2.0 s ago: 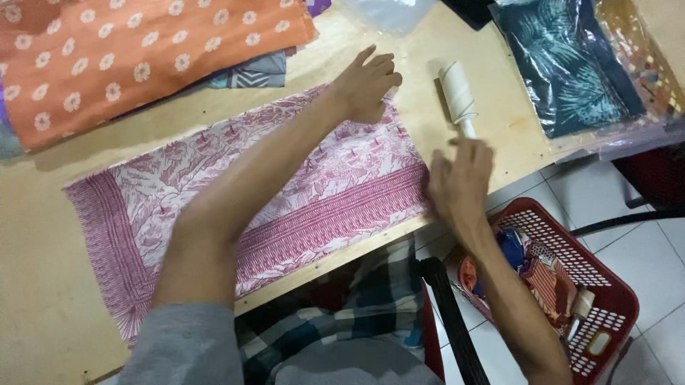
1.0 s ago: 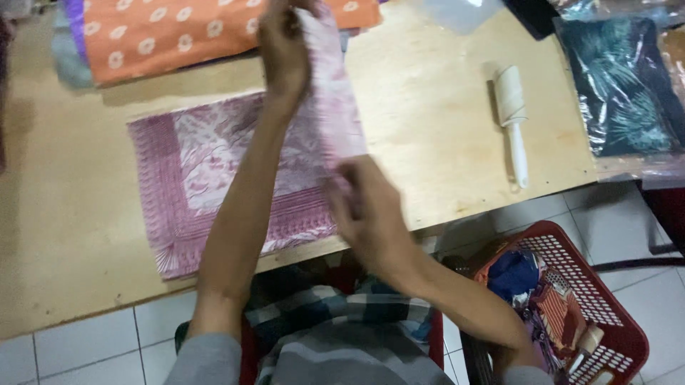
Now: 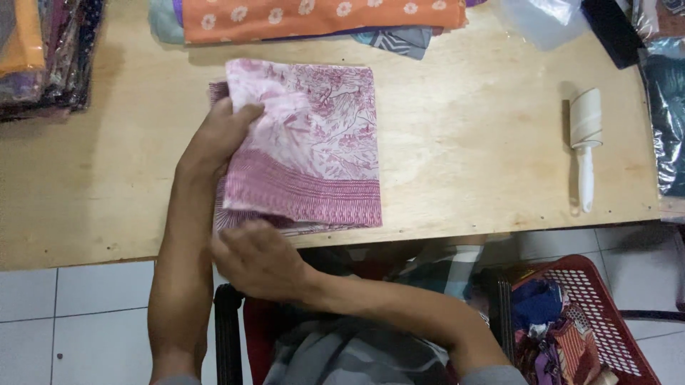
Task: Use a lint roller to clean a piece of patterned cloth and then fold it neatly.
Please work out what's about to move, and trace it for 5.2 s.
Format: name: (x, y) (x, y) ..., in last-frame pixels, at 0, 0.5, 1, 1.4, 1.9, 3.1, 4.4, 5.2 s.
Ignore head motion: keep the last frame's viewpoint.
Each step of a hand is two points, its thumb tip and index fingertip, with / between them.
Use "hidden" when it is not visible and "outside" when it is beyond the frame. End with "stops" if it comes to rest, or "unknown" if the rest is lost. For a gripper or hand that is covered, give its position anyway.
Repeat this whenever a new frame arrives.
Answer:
pink and white patterned cloth: (302, 144) (307, 126) (298, 126) (294, 127) (294, 140) (295, 150) stops
left hand: (259, 112)/(261, 109) (269, 40)/(283, 45) (235, 82)/(248, 81) (225, 110)/(228, 97) (221, 135)/(222, 114) (226, 158)/(210, 144) (298, 160)/(293, 125) (294, 104)/(288, 74)
right hand: (214, 243)/(216, 230) (283, 132)/(270, 120) (284, 138)/(279, 125) (313, 156)/(313, 145) (333, 185)/(336, 177) (329, 264)/(325, 236) (308, 156)/(313, 125) (327, 105)/(338, 73)

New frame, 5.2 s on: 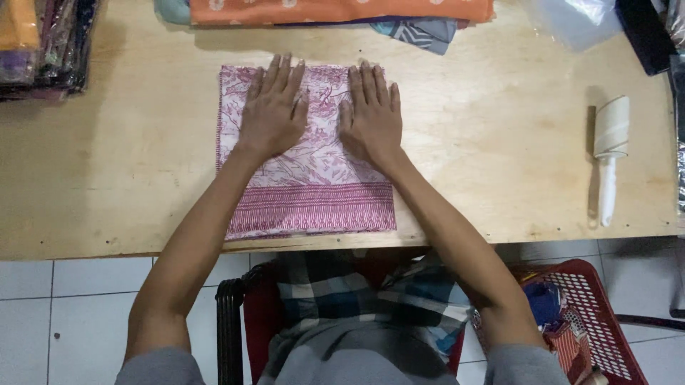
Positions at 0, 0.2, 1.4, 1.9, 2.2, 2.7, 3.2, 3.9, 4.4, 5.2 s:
pink and white patterned cloth: (308, 150) (308, 150) (301, 156) (307, 185) (374, 220) (423, 159) (411, 175) (392, 186) (426, 245) (410, 131)
left hand: (307, 99)/(301, 64) (306, 137)/(301, 102) (247, 196)/(217, 189) (236, 212)/(223, 196) (274, 180)/(257, 132) (372, 224)/(351, 172) (319, 158)/(378, 143) (324, 168)/(337, 153) (320, 209)/(334, 199) (349, 165)/(345, 151)
right hand: (342, 102)/(357, 67) (332, 136)/(342, 101) (365, 194)/(378, 194) (387, 222)/(377, 223) (477, 204)/(459, 206) (503, 106)/(480, 102) (497, 158)/(467, 126) (500, 201)/(485, 208) (561, 254)/(531, 245) (479, 183)/(469, 184)

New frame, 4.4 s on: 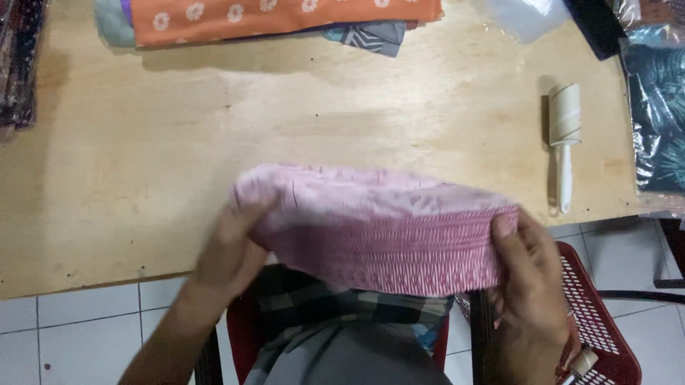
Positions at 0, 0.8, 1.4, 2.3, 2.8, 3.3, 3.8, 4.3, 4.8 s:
pink and white patterned cloth: (377, 227) (363, 121) (360, 151) stops
left hand: (272, 202)/(287, 192) (308, 160)/(304, 147) (306, 186)/(288, 146) (357, 164)/(352, 130) (360, 164)/(356, 137) (346, 113)/(335, 77) (312, 181)/(297, 150) (309, 194)/(285, 186) (308, 200)/(294, 185)
right hand: (500, 221)/(475, 216) (433, 165)/(426, 168) (442, 183)/(454, 171) (373, 157)/(373, 125) (403, 148)/(407, 123) (405, 120)/(416, 87) (406, 174)/(425, 147) (429, 190)/(443, 192) (441, 186)/(450, 192)

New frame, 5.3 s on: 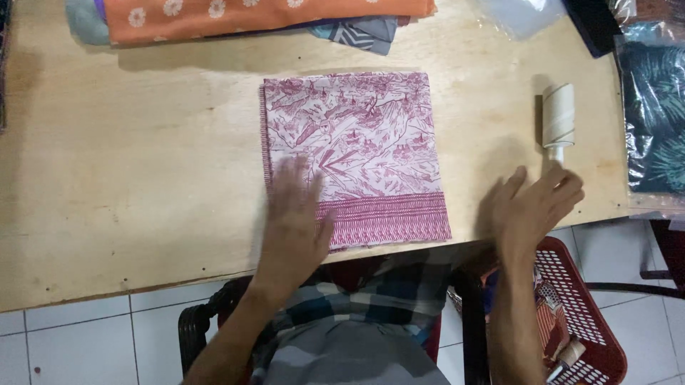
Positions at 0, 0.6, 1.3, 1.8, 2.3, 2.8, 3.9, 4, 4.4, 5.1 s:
white lint roller: (558, 137) (457, 185) (414, 222) (339, 257) (416, 234) (333, 254) (425, 197) (426, 192) (430, 100) (395, 177)
left hand: (331, 215)/(316, 176) (335, 232)/(326, 162) (316, 259)/(319, 164) (315, 258)/(317, 160) (319, 259)/(318, 164) (317, 264)/(317, 165) (401, 250)/(434, 232) (401, 252)/(433, 234) (398, 250)/(432, 233) (409, 256)/(441, 240)
right hand: (517, 173)/(544, 163) (458, 212)/(461, 213) (413, 258)/(425, 268) (356, 296)/(366, 293) (421, 272)/(436, 272) (353, 293)/(362, 285) (462, 211)/(457, 202) (461, 203)/(458, 196) (460, 114)/(463, 114) (427, 178)/(417, 172)

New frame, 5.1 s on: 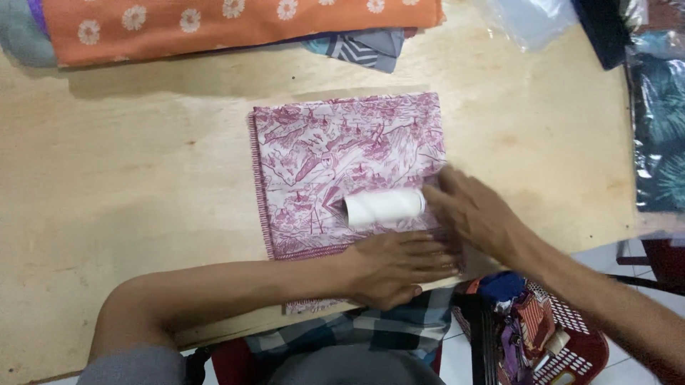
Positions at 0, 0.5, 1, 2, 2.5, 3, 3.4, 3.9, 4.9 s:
white lint roller: (407, 203) (388, 102) (373, 212) (337, 220) (297, 118) (361, 109) (349, 147) (430, 121) (437, 149)
left hand: (422, 288)/(456, 271) (420, 291)/(457, 274) (414, 299)/(445, 277) (402, 298)/(441, 277) (408, 303)/(447, 279) (397, 251)/(398, 237) (332, 167)/(320, 122) (337, 171)/(316, 115) (341, 189)/(318, 119)
right hand: (435, 198)/(423, 190) (408, 104)/(417, 100) (399, 213)/(394, 195) (360, 222)/(359, 199) (327, 119)/(326, 106) (363, 142)/(379, 146) (359, 181)/(365, 186) (435, 159)/(438, 162) (438, 185)/(444, 194)

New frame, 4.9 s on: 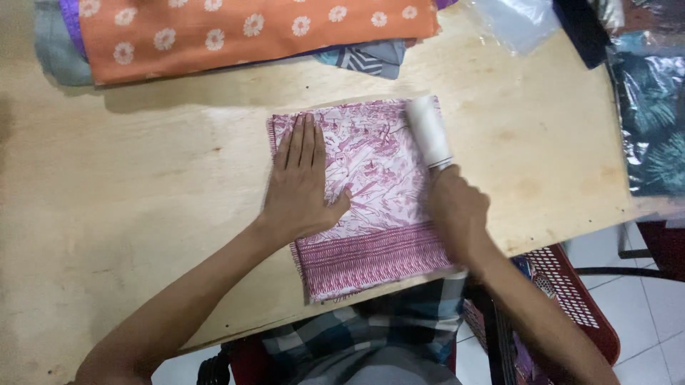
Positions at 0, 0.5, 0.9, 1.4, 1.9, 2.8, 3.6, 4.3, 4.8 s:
white lint roller: (435, 150) (363, 205) (395, 189) (387, 206) (430, 194) (420, 226) (377, 273) (407, 260) (370, 283)
left hand: (345, 192)/(320, 127) (357, 224)/(328, 142) (351, 230)/(327, 153) (355, 239)/(323, 147) (355, 252)/(336, 163) (361, 276)/(342, 182) (353, 297)/(347, 193) (354, 294)/(354, 198) (363, 294)/(369, 221)
right hand: (438, 184)/(444, 193) (377, 229)/(383, 238) (404, 220)/(408, 225) (397, 239)/(405, 246) (434, 228)/(441, 229) (424, 261)/(434, 264) (382, 303)/(393, 308) (412, 294)/(419, 297) (373, 309)/(379, 303)

